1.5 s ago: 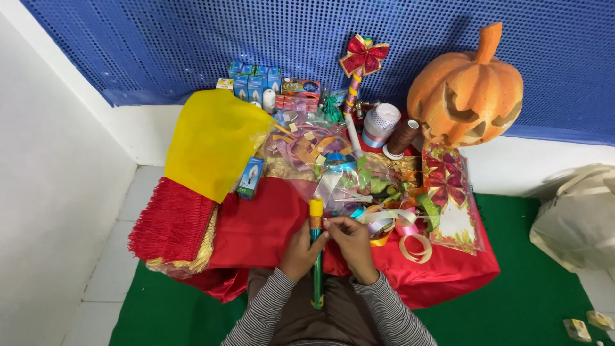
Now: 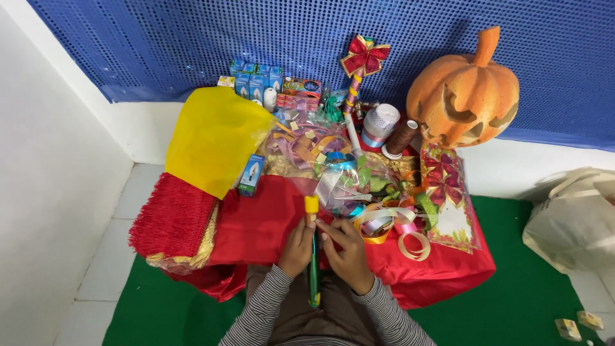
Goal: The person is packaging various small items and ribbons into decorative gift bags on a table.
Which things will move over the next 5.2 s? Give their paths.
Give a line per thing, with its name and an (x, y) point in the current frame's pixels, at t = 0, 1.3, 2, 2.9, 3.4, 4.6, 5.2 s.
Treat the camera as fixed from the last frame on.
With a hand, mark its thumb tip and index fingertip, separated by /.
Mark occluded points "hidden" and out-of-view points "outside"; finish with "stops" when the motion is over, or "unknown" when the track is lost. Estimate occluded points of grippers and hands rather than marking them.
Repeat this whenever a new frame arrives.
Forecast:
green ribbon-wrapped stick with yellow tip: (313, 252) (309, 258) (311, 256) (293, 251) (299, 251) stops
left hand: (314, 233)/(313, 215) (309, 224)/(319, 246) (311, 225)/(320, 239) (277, 212)/(305, 217) (289, 214)/(305, 215) (290, 214)/(308, 228) (292, 214)/(307, 223)
right hand: (323, 237)/(318, 221) (321, 223)/(330, 190) (322, 221)/(337, 186) (319, 242)/(322, 209) (316, 242)/(320, 213) (386, 235)/(384, 211) (331, 240)/(332, 231)

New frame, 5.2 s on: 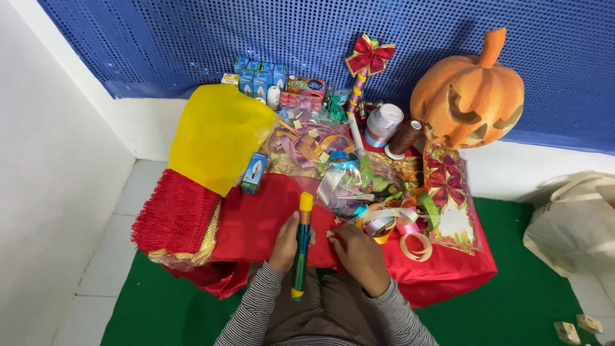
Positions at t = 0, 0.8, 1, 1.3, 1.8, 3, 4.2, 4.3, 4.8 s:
small pale scrap of tape: (330, 234) (338, 220) (338, 217) hidden hidden (322, 225) (321, 229) stops
left hand: (295, 213)/(309, 223) (293, 211)/(311, 217) (294, 212)/(312, 214) (294, 212)/(312, 216) (296, 213)/(311, 212) (328, 231)/(313, 209) stops
right hand: (333, 240)/(334, 230) (342, 222)/(343, 223) (339, 220)/(340, 220) (338, 220)/(340, 223) (339, 223)/(339, 222) (327, 233)/(322, 224) (324, 233)/(321, 229) (325, 234)/(322, 230) (328, 232)/(326, 230)

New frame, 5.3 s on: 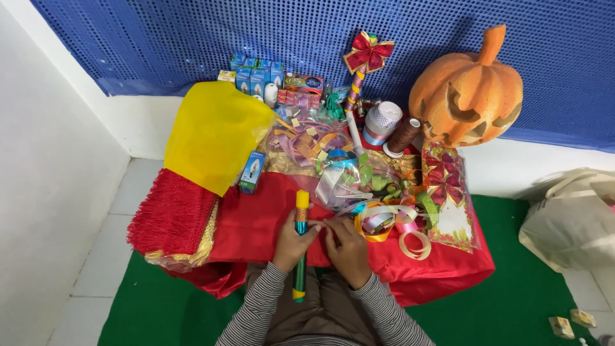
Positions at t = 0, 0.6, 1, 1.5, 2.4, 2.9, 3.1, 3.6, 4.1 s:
green ribbon-wrapped stick with yellow tip: (301, 246) (301, 247) (300, 248) (299, 247) (297, 265) (317, 236) (315, 230) (316, 225) (314, 278)
plastic-wrapped card of three red bows: (448, 195) (448, 195) (448, 195) (448, 195) (448, 195) (448, 195) (448, 195) (457, 203) (471, 201)
left hand: (318, 228)/(308, 205) (322, 227)/(315, 206) (316, 223)/(314, 207) (289, 212)/(300, 201) (298, 226)/(299, 216) (333, 197)/(327, 181) (324, 193)/(334, 184) (321, 190)/(328, 176) (322, 250)/(337, 230)
right hand: (328, 227)/(322, 223) (326, 228)/(327, 224) (330, 226)/(330, 226) (374, 267)/(381, 266) (440, 294)/(422, 267) (433, 197)/(428, 190) (457, 190)/(462, 185) (461, 211)/(485, 198) (490, 206)/(485, 202)

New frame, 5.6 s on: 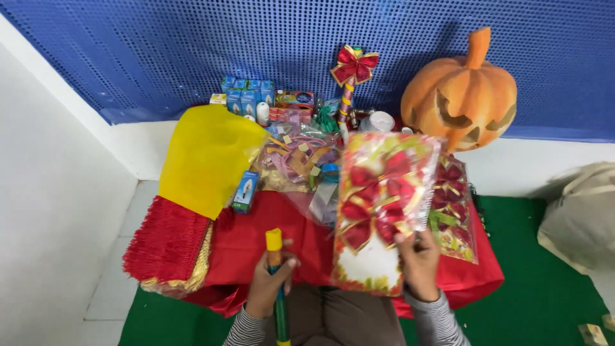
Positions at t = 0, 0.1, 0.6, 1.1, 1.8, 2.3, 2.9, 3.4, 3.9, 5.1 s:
green ribbon-wrapped stick with yellow tip: (279, 293) (276, 292) (279, 292) (271, 287) (271, 287) (266, 279) (263, 279) (248, 294) (243, 294) (242, 291)
plastic-wrapped card of three red bows: (382, 213) (360, 222) (323, 241) (314, 242) (309, 234) (297, 218) (318, 196) (305, 234) (302, 230) (284, 241)
left hand: (291, 261)/(289, 240) (289, 261)/(285, 240) (294, 265)/(288, 251) (285, 262)/(281, 255) (283, 259)/(278, 251) (275, 250)/(267, 248) (267, 250)/(254, 221) (242, 267)/(235, 260) (245, 267)/(231, 266) (233, 265)/(218, 257)
right hand: (399, 238)/(402, 225) (380, 244)/(384, 224) (346, 266)/(348, 241) (362, 260)/(360, 236) (349, 265)/(345, 251) (368, 263)/(347, 252) (360, 269)/(364, 264) (362, 272)/(364, 267) (353, 277)/(358, 265) (356, 277)/(362, 266)

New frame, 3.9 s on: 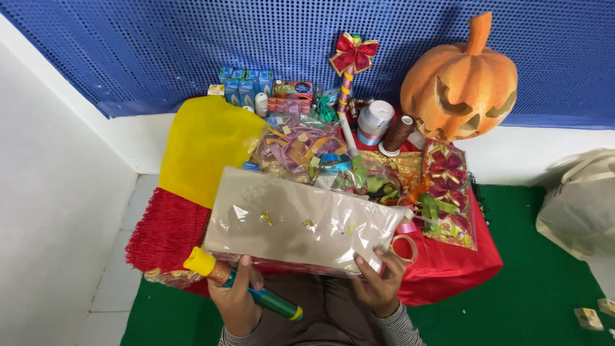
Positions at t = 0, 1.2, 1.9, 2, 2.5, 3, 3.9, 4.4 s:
green ribbon-wrapped stick with yellow tip: (244, 285) (244, 283) (246, 286) (246, 285) (244, 285) (241, 285) (252, 288) (290, 261)
plastic-wrapped card of three red bows: (302, 222) (284, 233) (283, 222) (283, 223) (280, 222) (276, 223) (283, 218) (371, 197)
left hand: (246, 260)/(232, 259) (234, 258)/(219, 250) (229, 253)/(228, 256) (228, 252)/(227, 256) (227, 253)/(225, 253) (224, 256)/(222, 254) (239, 254)/(237, 256) (292, 228)/(286, 217)
right hand: (354, 269)/(359, 257) (356, 269)/(363, 258) (345, 269)/(352, 265) (345, 268)/(351, 265) (352, 268)/(358, 263) (360, 265)/(366, 259) (352, 237)/(357, 234) (447, 225)/(448, 226)

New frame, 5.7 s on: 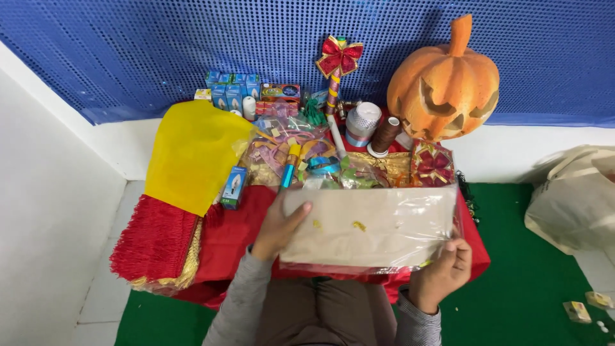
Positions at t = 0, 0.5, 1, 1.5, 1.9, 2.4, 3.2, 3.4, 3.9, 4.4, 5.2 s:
plastic-wrapped card of three red bows: (368, 230) (309, 242) (300, 252) (302, 259) (302, 259) (298, 257) (287, 271) (285, 272) (286, 264) (320, 228) (298, 248)
left hand: (307, 207)/(301, 187) (258, 237)/(241, 222) (253, 249)/(233, 228) (255, 256)/(235, 231) (255, 256)/(235, 229) (249, 257)/(228, 231) (234, 269)/(215, 238) (231, 270)/(214, 236) (222, 275)/(197, 238) (225, 257)/(179, 226) (245, 251)/(264, 233)
right hand: (448, 242)/(447, 244) (399, 233)/(399, 235) (376, 240)/(388, 224) (381, 235)/(382, 230) (397, 231)/(397, 224) (409, 230)/(410, 225) (378, 246)/(374, 237) (371, 249)/(371, 238) (382, 240)/(380, 234) (399, 245)/(416, 238) (369, 278)/(386, 274)

